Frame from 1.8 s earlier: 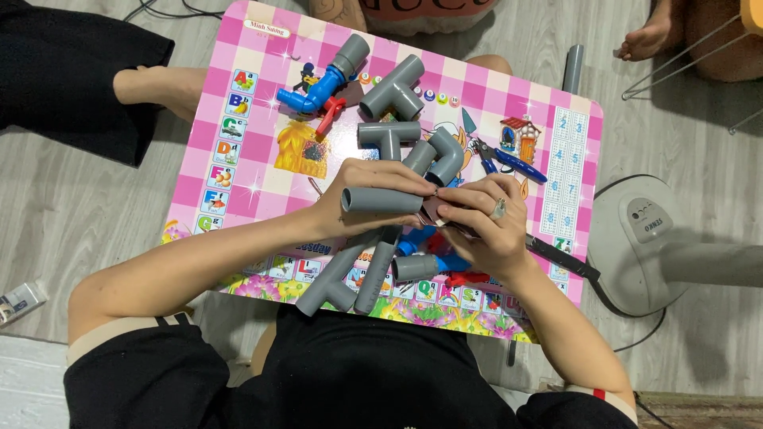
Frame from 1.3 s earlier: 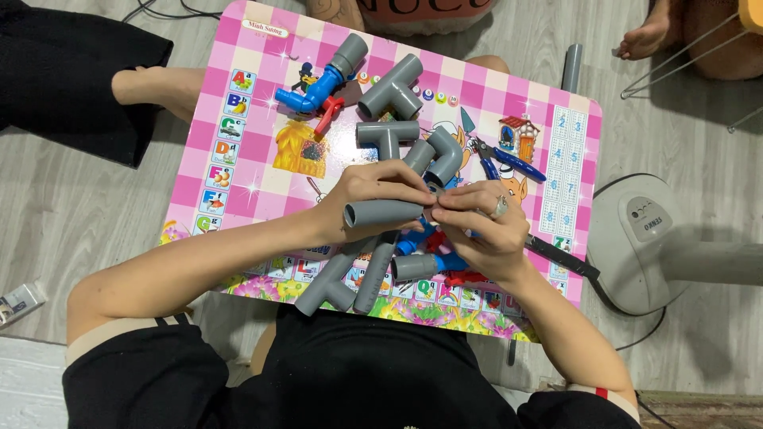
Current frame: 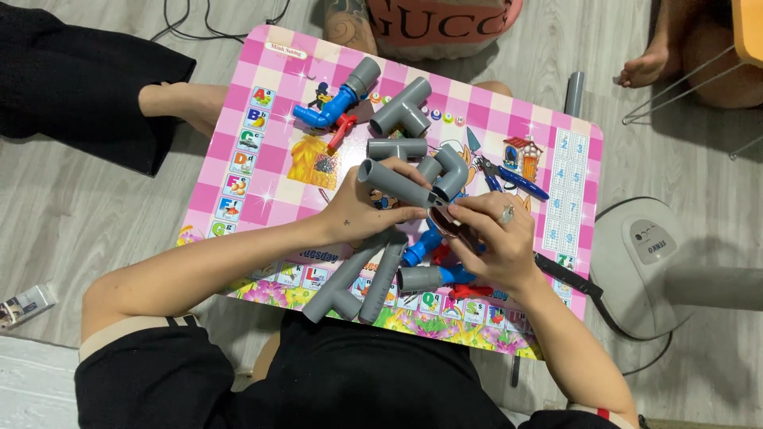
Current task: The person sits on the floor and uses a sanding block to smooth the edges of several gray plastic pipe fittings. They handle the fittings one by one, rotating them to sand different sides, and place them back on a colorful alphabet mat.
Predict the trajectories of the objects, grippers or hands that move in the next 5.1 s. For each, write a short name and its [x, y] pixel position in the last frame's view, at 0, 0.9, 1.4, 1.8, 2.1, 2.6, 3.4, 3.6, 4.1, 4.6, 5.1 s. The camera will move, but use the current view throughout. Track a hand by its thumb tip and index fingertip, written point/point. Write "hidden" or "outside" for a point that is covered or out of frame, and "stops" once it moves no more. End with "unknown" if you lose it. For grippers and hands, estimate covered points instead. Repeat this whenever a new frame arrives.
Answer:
short gray notched pipe: [398, 186] [403, 199] stops
left hand: [428, 214]/[425, 184] [428, 227]/[432, 198] stops

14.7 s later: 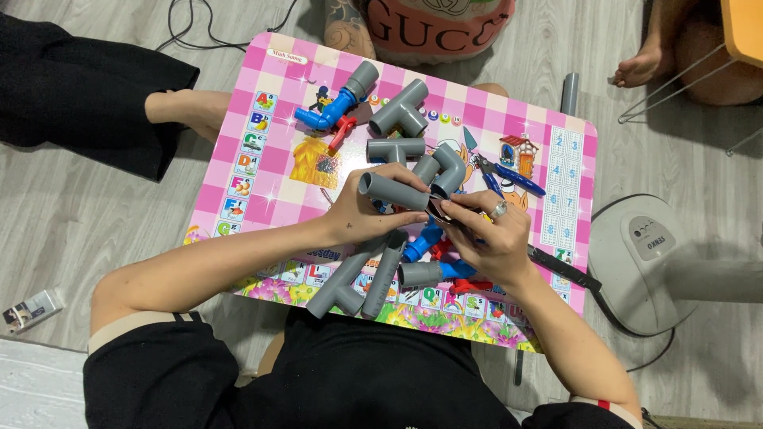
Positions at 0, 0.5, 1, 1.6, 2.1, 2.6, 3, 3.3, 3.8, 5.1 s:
short gray notched pipe: [396, 192] [396, 193] [396, 192] [396, 192] [396, 192] [391, 182] [397, 188] [398, 190] [399, 192] [404, 205]
folded brown sandpaper: [442, 211] [441, 210] [443, 210] [442, 209] [441, 209] [465, 209] [464, 215] [461, 212] [459, 212] [449, 211]
left hand: [424, 220]/[426, 190] [425, 221]/[424, 192] [425, 219]/[424, 190] [425, 219]/[424, 189] [424, 219]/[423, 189] [425, 203]/[421, 159] [426, 209]/[424, 178] [426, 211]/[430, 182] [423, 213]/[429, 185] [425, 221]/[433, 198]
right hand: [447, 216]/[440, 203] [447, 218]/[440, 205] [446, 217]/[442, 204] [446, 216]/[441, 203] [445, 217]/[440, 204] [455, 206]/[463, 185] [442, 217]/[475, 174] [437, 223]/[492, 182] [432, 231]/[449, 200] [455, 205]/[445, 214]

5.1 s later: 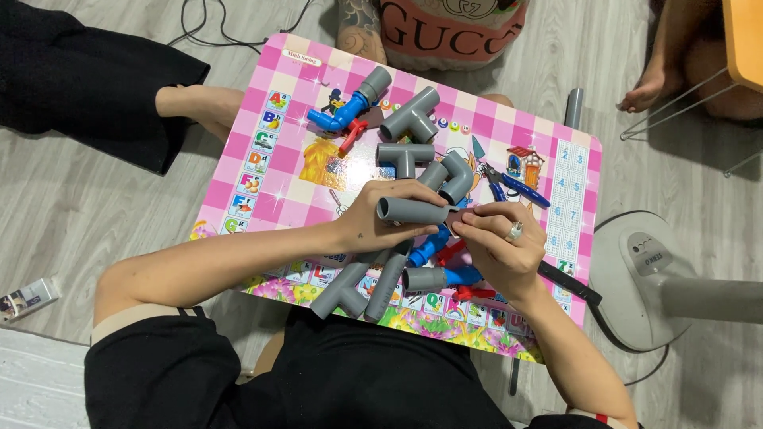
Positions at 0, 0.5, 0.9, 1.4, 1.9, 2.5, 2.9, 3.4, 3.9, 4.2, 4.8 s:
short gray notched pipe: [415, 212] [414, 212] [413, 214] [412, 212] [413, 217] [396, 192] [405, 199] [411, 207] [410, 206] [397, 196] [167, 108]
folded brown sandpaper: [459, 220] [458, 221] [457, 222] [462, 218] [455, 221] [481, 208] [477, 227] [470, 225] [465, 218] [482, 235] [471, 235]
left hand: [435, 229]/[444, 206] [435, 230]/[444, 206] [435, 229]/[445, 207] [435, 228]/[444, 206] [434, 229]/[443, 208] [425, 206]/[428, 178] [429, 216]/[434, 188] [433, 225]/[440, 199] [433, 225]/[441, 196] [419, 212]/[421, 175] [159, 116]/[174, 95]
right hand: [465, 215]/[455, 223] [462, 216]/[453, 221] [464, 217]/[453, 222] [469, 212]/[461, 218] [458, 214]/[451, 222] [486, 204]/[483, 203] [460, 221]/[481, 196] [456, 229]/[470, 203] [474, 213]/[467, 216] [465, 235]/[481, 208] [454, 245]/[470, 208]

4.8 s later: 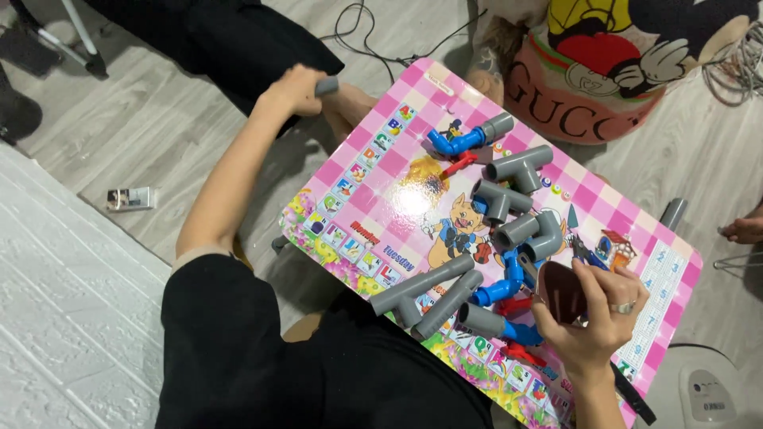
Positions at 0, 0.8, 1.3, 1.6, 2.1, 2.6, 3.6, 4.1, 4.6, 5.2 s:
short gray notched pipe: [315, 89] [495, 180] [536, 222] [524, 233] [525, 233] [504, 230] [500, 264] [489, 247] [491, 202] [517, 226]
folded brown sandpaper: [563, 291] [552, 308] [578, 280] [574, 281] [591, 279] [578, 285] [538, 279] [563, 279] [566, 279] [551, 269]
left hand: [307, 93]/[324, 81] [503, 194]/[486, 179] [542, 236]/[560, 222] [532, 244]/[550, 237] [534, 238]/[553, 231] [528, 246]/[527, 252] [536, 305]/[572, 262] [532, 266]/[543, 261] [508, 181]/[523, 213] [534, 257]/[550, 232]
right hand: [539, 294]/[573, 265] [528, 308]/[567, 284] [575, 278]/[587, 263] [564, 280]/[588, 255] [594, 267]/[595, 248] [565, 273]/[587, 259] [516, 295]/[533, 277] [555, 273]/[559, 269] [555, 269]/[570, 264] [562, 265]/[556, 262]

